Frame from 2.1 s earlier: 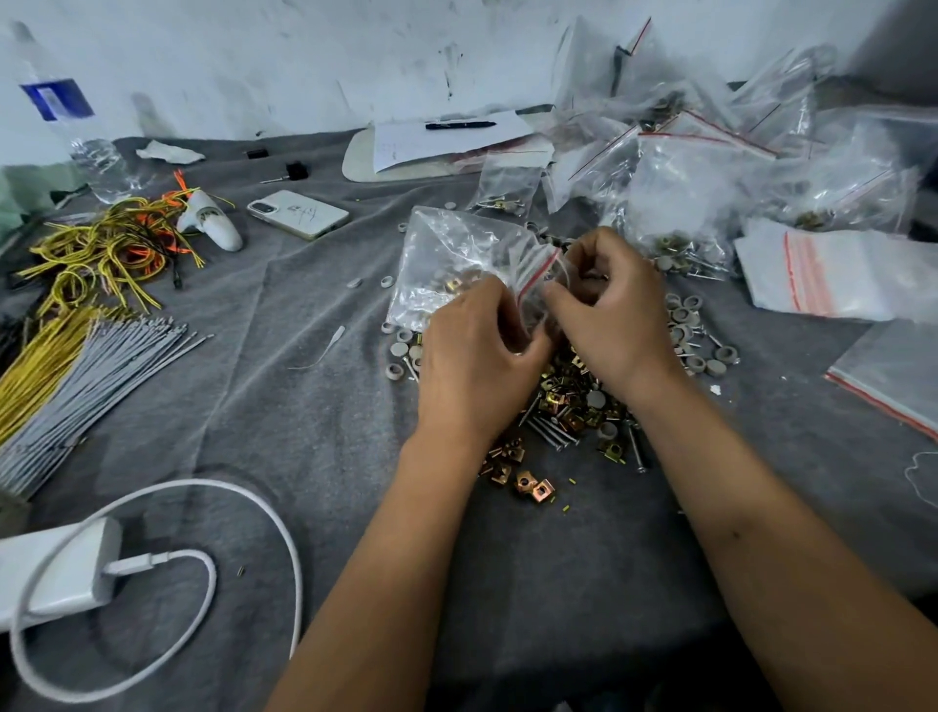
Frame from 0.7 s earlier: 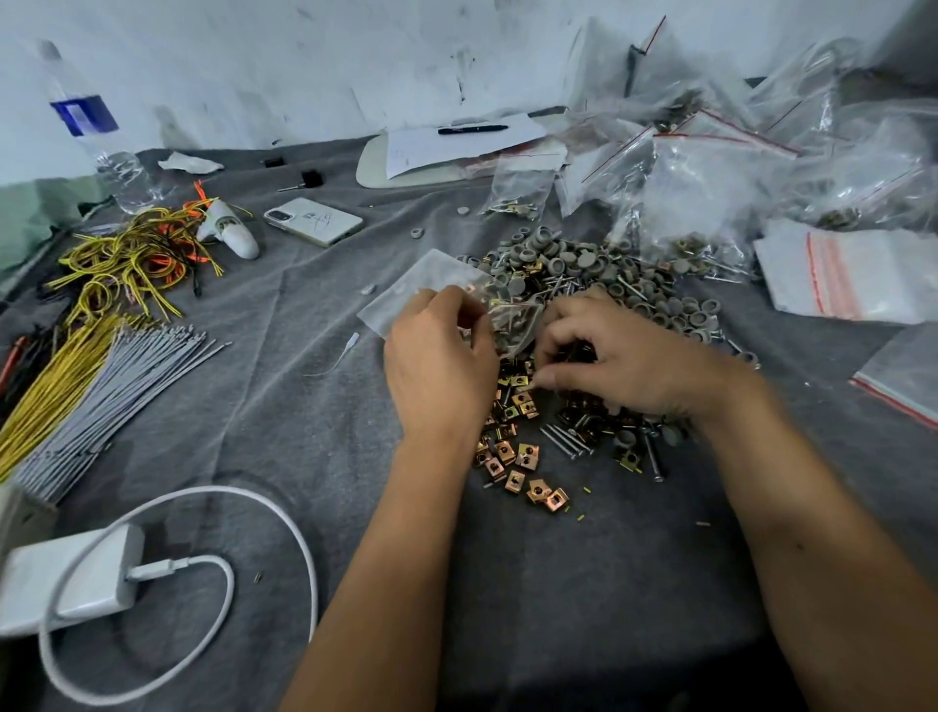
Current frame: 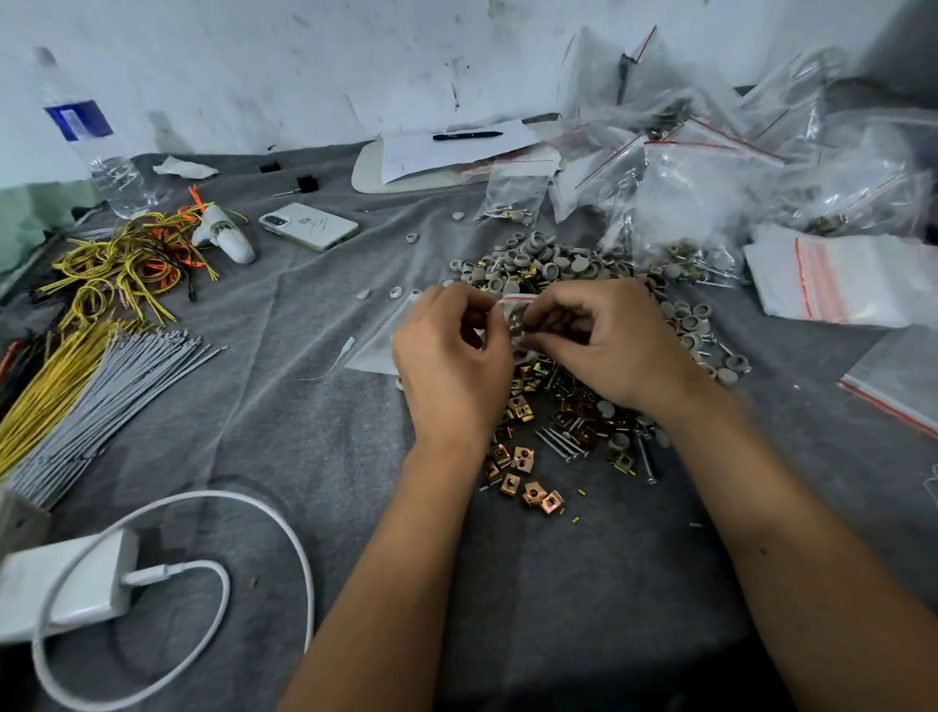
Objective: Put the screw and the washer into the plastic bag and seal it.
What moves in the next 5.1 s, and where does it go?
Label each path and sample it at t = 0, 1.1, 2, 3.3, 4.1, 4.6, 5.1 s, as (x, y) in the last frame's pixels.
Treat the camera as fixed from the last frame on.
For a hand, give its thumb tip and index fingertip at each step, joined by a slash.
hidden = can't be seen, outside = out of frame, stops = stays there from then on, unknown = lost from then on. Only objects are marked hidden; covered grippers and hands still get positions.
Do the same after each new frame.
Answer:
small clear zip bag with red seal: (440, 316) (485, 304) (446, 331) (447, 332) (490, 315) (446, 333) (448, 335)
left hand: (488, 313)/(492, 315) (461, 306)/(465, 311) (484, 314)/(490, 315) (496, 316)/(502, 319) (463, 309)/(470, 308) (501, 317)/(505, 321) (495, 310)/(501, 312)
right hand: (530, 342)/(523, 324) (521, 415)/(548, 401) (523, 334)/(512, 314) (528, 339)/(530, 324) (522, 411)/(536, 399) (533, 325)/(528, 314) (520, 356)/(504, 322)

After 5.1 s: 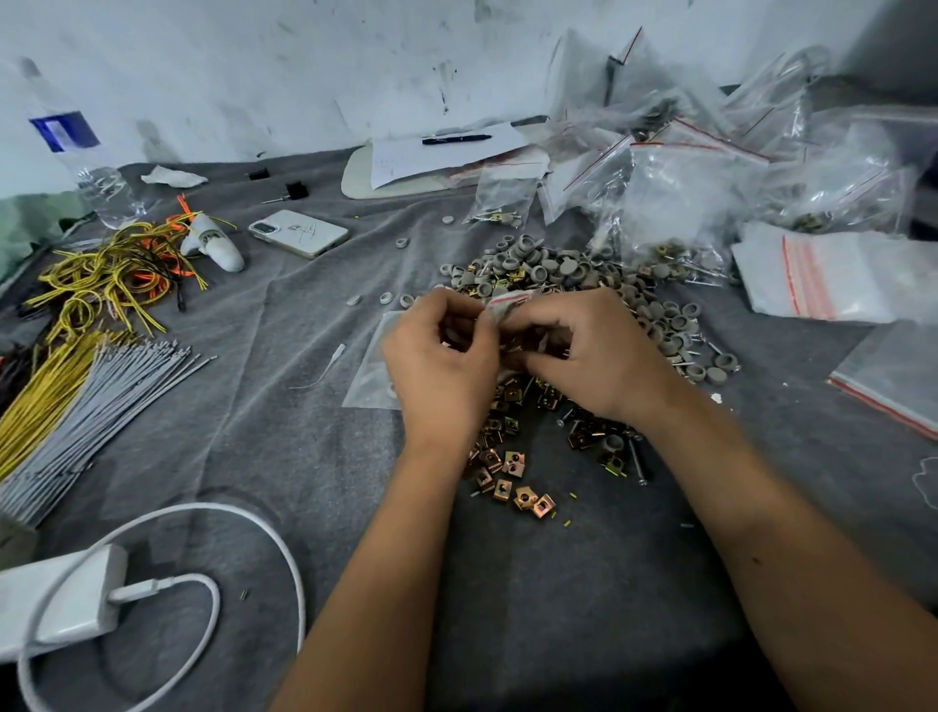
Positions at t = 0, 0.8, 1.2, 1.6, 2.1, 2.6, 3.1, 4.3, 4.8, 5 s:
small clear zip bag with red seal: (437, 341) (476, 316) (437, 337) (437, 337) (473, 314) (459, 310) stops
left hand: (484, 314)/(489, 316) (445, 310)/(452, 310) (488, 322)/(491, 323) (491, 315)/(494, 317) (440, 305)/(448, 307) (425, 304)/(432, 311) (431, 306)/(437, 307) (423, 305)/(430, 309) stops
right hand: (509, 360)/(493, 326) (514, 355)/(521, 353) (526, 329)/(515, 314) (523, 337)/(514, 320) (523, 321)/(528, 312) (496, 407)/(496, 391) (500, 380)/(486, 365) (473, 403)/(463, 377) (483, 375)/(493, 363) (499, 354)/(499, 332)

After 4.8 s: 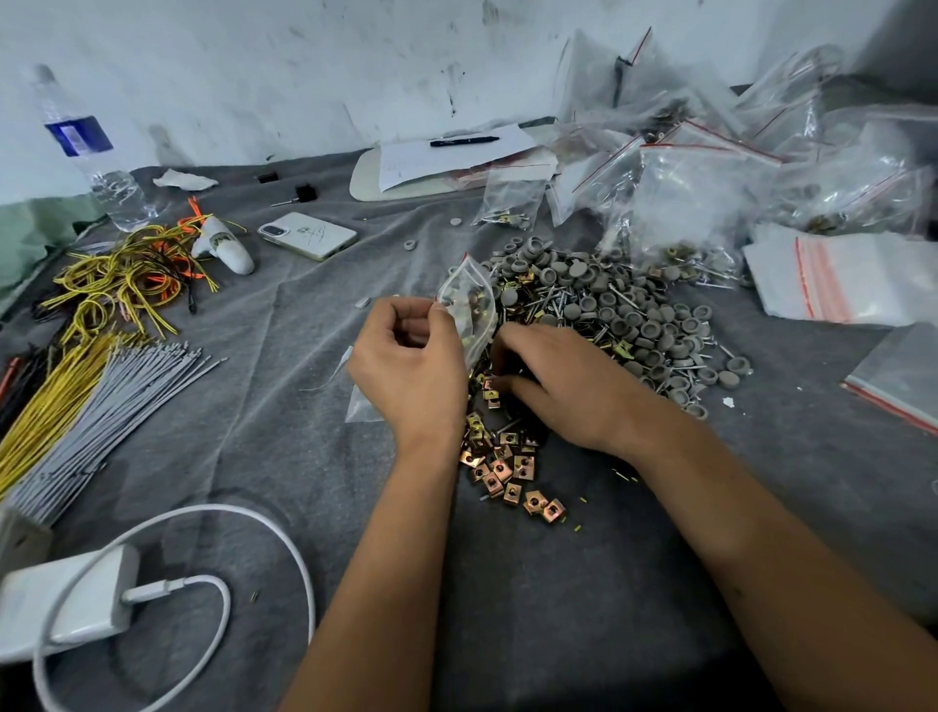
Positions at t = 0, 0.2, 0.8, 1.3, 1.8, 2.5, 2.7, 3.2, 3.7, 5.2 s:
small clear zip bag with red seal: (466, 310) (466, 311) (471, 313) (470, 312) (469, 312) (442, 339) (431, 344) (452, 305) (451, 305) (459, 308)
left hand: (433, 307)/(440, 311) (432, 306)/(438, 310) (441, 310)/(448, 312) (438, 308)/(445, 310) (436, 311)/(444, 312) (473, 314)/(479, 317) (489, 317)/(491, 322) (418, 306)/(425, 308) (420, 307)/(428, 310) (429, 309)/(435, 312)
right hand: (492, 378)/(502, 366) (508, 357)/(508, 335) (502, 360)/(498, 346) (488, 392)/(482, 346) (517, 318)/(513, 332) (528, 314)/(513, 310) (513, 339)/(506, 318) (505, 359)/(500, 343) (493, 410)/(498, 390) (500, 380)/(487, 371)

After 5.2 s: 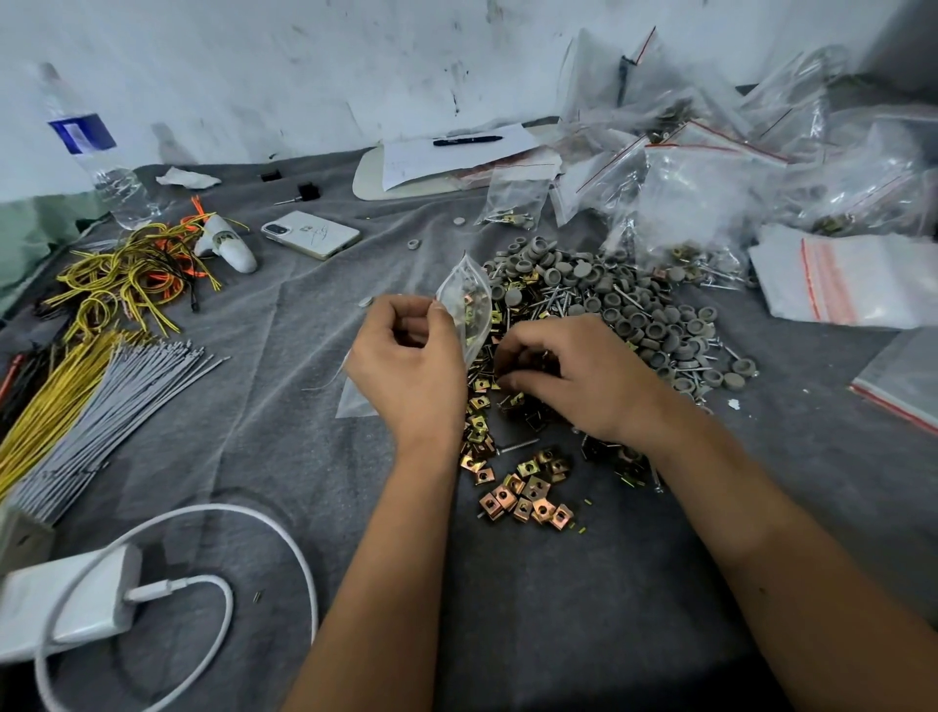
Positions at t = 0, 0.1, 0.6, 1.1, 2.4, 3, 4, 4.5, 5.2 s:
small clear zip bag with red seal: (463, 308) (466, 310) (431, 338) (478, 312) (435, 344) (450, 300) (446, 349) (453, 352) (530, 349)
left hand: (433, 309)/(439, 312) (433, 309)/(440, 312) (482, 313)/(485, 318) (444, 308)/(451, 309) (489, 314)/(492, 322) (415, 302)/(422, 303) (499, 334)/(498, 337) (511, 327)/(507, 333) (520, 331)/(519, 336)
right hand: (504, 381)/(491, 371) (510, 365)/(491, 353) (517, 331)/(505, 311) (517, 341)/(522, 325) (518, 346)/(519, 316) (484, 388)/(492, 366) (528, 309)/(534, 285) (520, 343)/(525, 326) (621, 487)/(610, 458)

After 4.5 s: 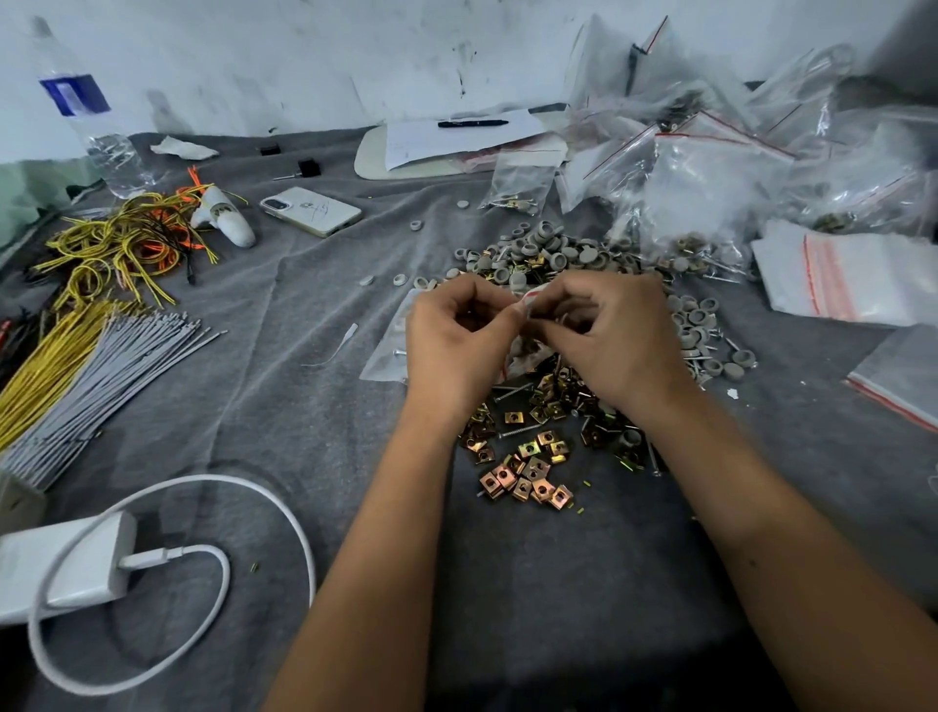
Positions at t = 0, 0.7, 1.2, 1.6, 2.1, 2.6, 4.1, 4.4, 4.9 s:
small clear zip bag with red seal: (457, 332) (535, 331) (531, 315) (470, 337) (467, 335) (516, 307) (540, 319) (547, 328) (539, 326)
left hand: (517, 309)/(513, 315) (526, 314)/(525, 318) (513, 305)/(514, 306) (529, 317)/(546, 317) (516, 315)/(532, 298) (497, 303)/(515, 286) (514, 306)/(537, 295) stops
right hand: (525, 325)/(531, 308) (621, 471)/(611, 442) (590, 314)/(588, 323) (545, 318)/(558, 307) (539, 331)/(538, 311) (552, 313)/(567, 305) (611, 396)/(611, 375) (598, 385)/(603, 373) (565, 323)/(559, 306)

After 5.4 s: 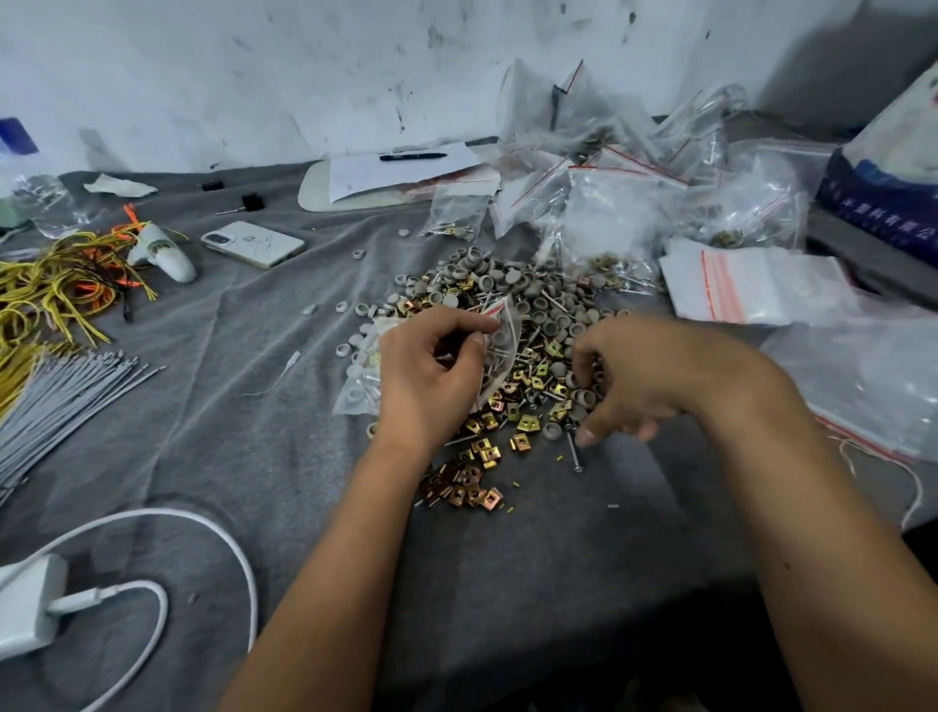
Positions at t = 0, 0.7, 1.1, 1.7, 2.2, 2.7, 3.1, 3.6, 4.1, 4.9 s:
small clear zip bag with red seal: (492, 346) (489, 347) (487, 352) (469, 350) (493, 349) (496, 346) (484, 353) (485, 344) (485, 346) (471, 338)
round grey plastic washer: hidden (550, 387) (514, 340) (475, 323) hidden hidden hidden hidden hidden hidden
left hand: (469, 336)/(491, 326) (467, 336)/(491, 328) (473, 333)/(491, 322) (445, 322)/(467, 305) (467, 335)/(487, 323) (469, 334)/(489, 323) (463, 330)/(481, 319) (457, 326)/(480, 314) (455, 328)/(478, 317) (450, 326)/(469, 312)
right hand: (578, 447)/(584, 394) (554, 373)/(553, 372) (508, 351)/(511, 334) (487, 342)/(470, 318) (557, 430)/(559, 396) (563, 386)/(558, 383) (490, 355)/(488, 341) (534, 424)/(552, 414) (534, 425)/(522, 425) (471, 372)/(486, 376)

